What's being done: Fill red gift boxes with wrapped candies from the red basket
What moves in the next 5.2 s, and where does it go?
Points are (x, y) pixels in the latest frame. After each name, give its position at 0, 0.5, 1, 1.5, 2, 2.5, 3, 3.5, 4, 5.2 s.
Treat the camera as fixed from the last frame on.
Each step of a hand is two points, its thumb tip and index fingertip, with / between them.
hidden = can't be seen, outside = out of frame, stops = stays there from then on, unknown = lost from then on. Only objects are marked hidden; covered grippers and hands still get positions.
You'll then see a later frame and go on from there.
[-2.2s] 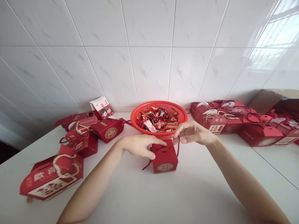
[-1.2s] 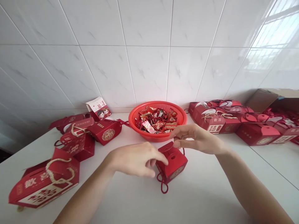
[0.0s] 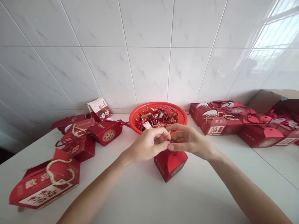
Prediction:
small red gift box with red cord handles: (171, 163) (189, 148) (262, 142) (247, 135) (243, 133) (241, 137) stops
red candy packet with gold print: hidden hidden hidden hidden (105, 159) (105, 159) (105, 159) (105, 159) (105, 168) (141, 158)
left hand: (170, 143)/(170, 143) (170, 135)/(170, 132) (165, 130)/(162, 129) stops
right hand: (169, 146)/(165, 133) (197, 124)/(194, 116) (252, 116)/(257, 114) (248, 114)/(253, 113) (247, 114)/(253, 114) (236, 118)/(242, 116) (166, 152)/(160, 151) (159, 167)/(152, 167) (158, 168)/(152, 170) (144, 153)/(146, 161)

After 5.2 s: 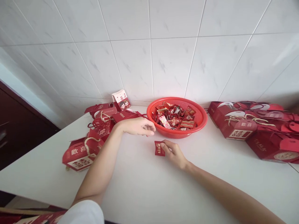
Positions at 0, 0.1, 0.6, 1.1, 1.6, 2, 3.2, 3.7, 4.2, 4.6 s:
red gift box with beige rope handles and white interior: (81, 155) (81, 155) (81, 155) (81, 155) (81, 155) (81, 155) (81, 155) (81, 155) (81, 155) (96, 162)
red candy packet with gold print: (160, 148) (164, 147) (182, 127) (184, 117) (186, 117) (183, 122) hidden hidden hidden hidden
dark red patterned gift box: (100, 133) (100, 133) (100, 133) (100, 133) (100, 133) (100, 133) (100, 133) (128, 137) (131, 138) (131, 138)
red gift box with round gold emblem: (125, 116) (125, 116) (125, 116) (125, 116) (125, 116) (125, 116) (125, 116) (144, 123) (140, 121) (140, 121)
flattened red gift box with cream label: (106, 114) (106, 114) (106, 114) (106, 114) (106, 114) (106, 114) (106, 114) (129, 111) (132, 109) (132, 109)
left hand: (154, 136)/(154, 134) (159, 138)/(159, 136) (173, 135)/(167, 139) (171, 118)/(176, 114) (178, 118)/(178, 122) (174, 114)/(173, 119) unknown
right hand: (160, 144)/(160, 152) (165, 140)/(167, 150) (184, 123)/(179, 135) (180, 128)/(178, 125) (182, 127)/(180, 130) (184, 127)/(189, 135) (176, 132)/(182, 136) (175, 132)/(181, 135) (175, 132)/(181, 135) (175, 132)/(176, 128)

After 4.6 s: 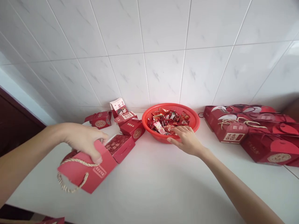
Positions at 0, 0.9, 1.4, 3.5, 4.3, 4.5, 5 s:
red gift box with beige rope handles and white interior: (88, 168) (180, 166) (180, 163) (171, 166) (172, 163) stops
left hand: (97, 162)/(99, 151) (168, 151)/(165, 150) (180, 167)/(176, 157) (147, 171)/(153, 151) (164, 123)/(163, 121) (165, 131)/(165, 122) (166, 127)/(165, 123)
right hand: (168, 137)/(170, 134) (174, 144)/(171, 147) (181, 165)/(190, 167) (191, 179)/(173, 147) (182, 118)/(180, 118) (177, 117)/(177, 117) (178, 118)/(177, 116)

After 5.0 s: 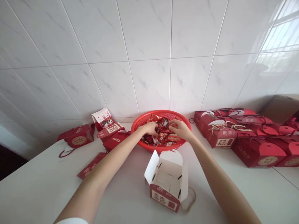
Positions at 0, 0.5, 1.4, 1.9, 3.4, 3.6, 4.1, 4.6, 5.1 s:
handful of red candy packets with small candy carton: hidden hidden (173, 130) (173, 129) (172, 127) (169, 125) (175, 122) (174, 123) (176, 121)
right hand: (169, 127)/(168, 126) (170, 127)/(168, 124) (170, 129)/(169, 127) (169, 129)/(172, 128) (169, 131)/(166, 123) (166, 131)/(165, 121) (172, 122)/(172, 121) stops

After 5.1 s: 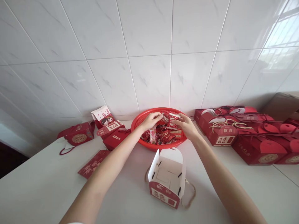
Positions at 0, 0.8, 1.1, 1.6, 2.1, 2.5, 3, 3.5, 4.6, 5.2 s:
handful of red candy packets with small candy carton: (176, 119) (175, 119) (176, 118) (176, 119) (177, 119) (178, 118) (180, 120) (180, 118) (183, 122) (185, 126)
handful of red wrapped candies: (153, 131) (153, 132) (154, 134) (154, 133) (159, 125) (158, 129) (155, 132) (155, 137) (154, 144) (167, 157)
left hand: (164, 115)/(159, 121) (156, 122)/(161, 118) (161, 133)/(164, 131) (162, 125)/(163, 124) (169, 113)/(165, 117) (164, 117)/(165, 118) (157, 121)/(164, 122) (159, 126)/(164, 116) (165, 131)/(167, 124) (172, 157)/(181, 157)
right hand: (170, 121)/(172, 118) (174, 119)/(175, 119) (174, 119)/(175, 119) (174, 120)/(175, 119) (173, 118)/(173, 117) (171, 118)/(171, 118) (172, 117)/(172, 118) (170, 120)/(172, 118) (172, 125)/(176, 123) (176, 131)/(179, 129)

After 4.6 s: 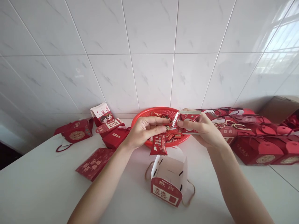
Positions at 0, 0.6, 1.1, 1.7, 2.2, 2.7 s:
red gift box with beige rope handles and white interior: (169, 179) (169, 179) (168, 178) (167, 188) (165, 188) (164, 189)
handful of red candy packets with small candy carton: (187, 121) (189, 125) (186, 133) (173, 161) (169, 164) (169, 190)
handful of red wrapped candies: (159, 142) (170, 156) (168, 190) stops
left hand: (168, 130)/(170, 123) (175, 156)/(183, 156) (162, 158)/(163, 160) (158, 165)/(158, 166) (153, 163)/(153, 166) (151, 165)/(157, 170)
right hand: (176, 124)/(180, 122) (180, 130)/(183, 128) (177, 142)/(176, 140) (167, 173)/(165, 170) (166, 161)/(161, 165) (169, 179)/(164, 195)

